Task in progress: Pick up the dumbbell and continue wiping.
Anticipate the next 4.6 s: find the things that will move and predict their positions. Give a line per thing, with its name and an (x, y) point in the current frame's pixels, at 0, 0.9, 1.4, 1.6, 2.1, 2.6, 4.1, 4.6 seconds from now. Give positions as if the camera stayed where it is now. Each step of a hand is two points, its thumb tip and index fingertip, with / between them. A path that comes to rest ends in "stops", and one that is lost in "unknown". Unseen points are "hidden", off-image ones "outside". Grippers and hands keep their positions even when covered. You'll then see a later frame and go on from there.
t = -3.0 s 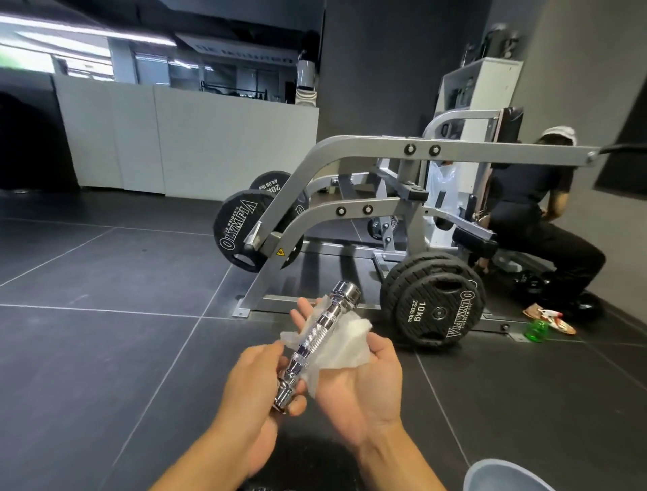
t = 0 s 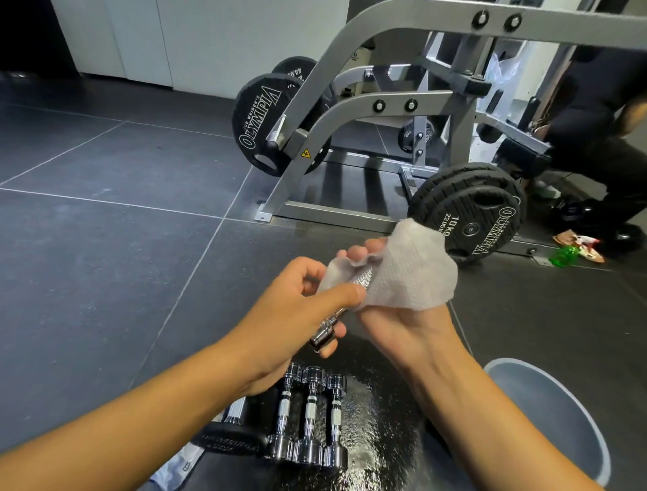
small chrome dumbbell: (359, 283) (384, 283) (404, 278) (409, 282) (386, 289) (378, 288) (375, 285) (358, 300)
white wet wipe: (406, 271) (403, 271) (398, 272) (396, 273) (391, 274) (385, 274) (394, 251) (362, 274)
left hand: (363, 293)/(340, 283) (356, 329)/(394, 261) (378, 302)/(372, 323) (385, 335)/(398, 314) (346, 324)/(374, 237) (338, 336)/(347, 248) (362, 351)/(366, 344) (347, 346)/(334, 334)
right hand: (391, 239)/(385, 254) (395, 225)/(393, 258) unknown

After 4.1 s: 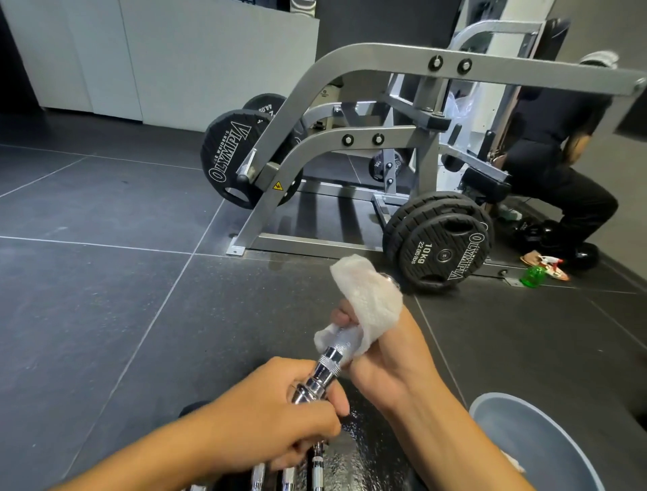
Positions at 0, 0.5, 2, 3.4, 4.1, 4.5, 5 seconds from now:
small chrome dumbbell: (347, 342) (331, 355) (314, 377) (293, 374) (294, 367) (292, 368) (303, 376)
white wet wipe: (366, 302) (333, 325) (359, 315) (314, 331) (317, 322) (317, 324) (327, 340)
left hand: (336, 424)/(341, 415) (321, 412)/(305, 397) (321, 426)/(291, 447) (297, 407)/(274, 417) (293, 400)/(274, 408) (294, 399)/(272, 407) (295, 391)/(269, 403)
right hand: (341, 284)/(360, 291) (317, 295)/(320, 317) (367, 271)/(342, 250) (341, 325)/(331, 318) (357, 319)/(331, 311) (332, 344)/(321, 313) (321, 329)/(331, 335)

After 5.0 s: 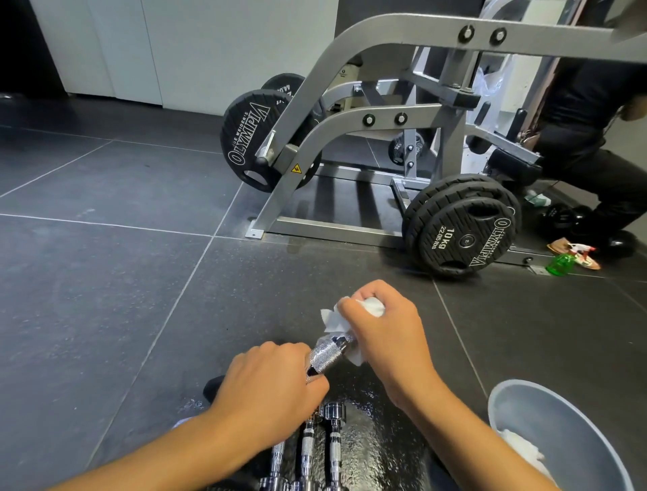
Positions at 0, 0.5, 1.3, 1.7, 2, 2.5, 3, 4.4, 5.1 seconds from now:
small chrome dumbbell: (327, 353) (334, 368) (358, 326) (360, 324) (353, 320) (337, 311) (338, 305) (316, 294) (356, 411)
white wet wipe: (351, 319) (349, 310) (387, 267) (406, 272) (392, 268) (354, 272) (350, 274) (320, 287) (363, 404)
left hand: (318, 367)/(294, 377) (367, 415)/(323, 407) (366, 367)/(345, 384) (374, 371)/(341, 369) (355, 349)/(337, 361) (351, 331)/(344, 344) (345, 342)/(350, 328) (316, 355)/(306, 299) (325, 384)/(314, 394)
right hand: (345, 308)/(355, 314) (346, 266)/(339, 284) (364, 256)/(383, 257) (393, 234)/(402, 255) (378, 239)/(391, 252) (338, 255)/(330, 269) (364, 238)/(322, 257) (292, 310)/(294, 307) (353, 413)/(354, 424)

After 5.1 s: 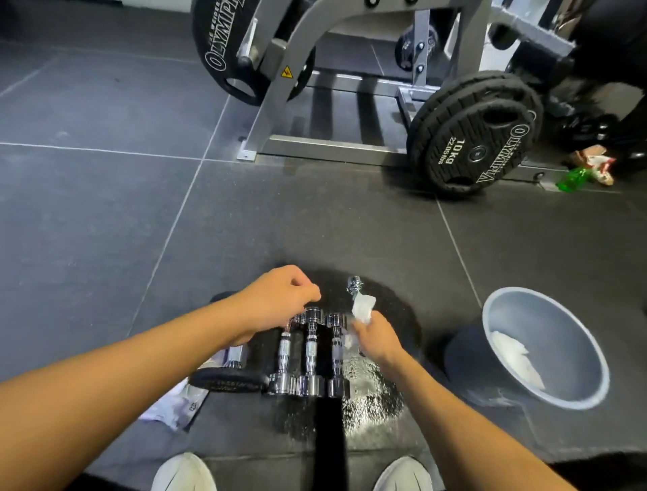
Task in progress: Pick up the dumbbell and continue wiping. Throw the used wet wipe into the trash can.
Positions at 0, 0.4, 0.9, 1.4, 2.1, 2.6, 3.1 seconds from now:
small chrome dumbbell: (356, 316) (363, 353) (354, 356) stops
white wet wipe: (362, 311) (364, 349) (353, 350) (375, 340) (346, 277) (408, 272) (479, 290)
left hand: (323, 289)/(312, 299) (310, 308)/(311, 310) (302, 303)/(302, 310) (309, 298)/(312, 301) (354, 275)/(358, 268) (406, 274)/(415, 267) (413, 271)/(414, 276)
right hand: (352, 318)/(354, 328) (361, 358)/(367, 357) (365, 368)/(365, 355) (383, 334)/(375, 339) (360, 280)/(342, 269) (408, 270)/(407, 249) (496, 289)/(493, 285)

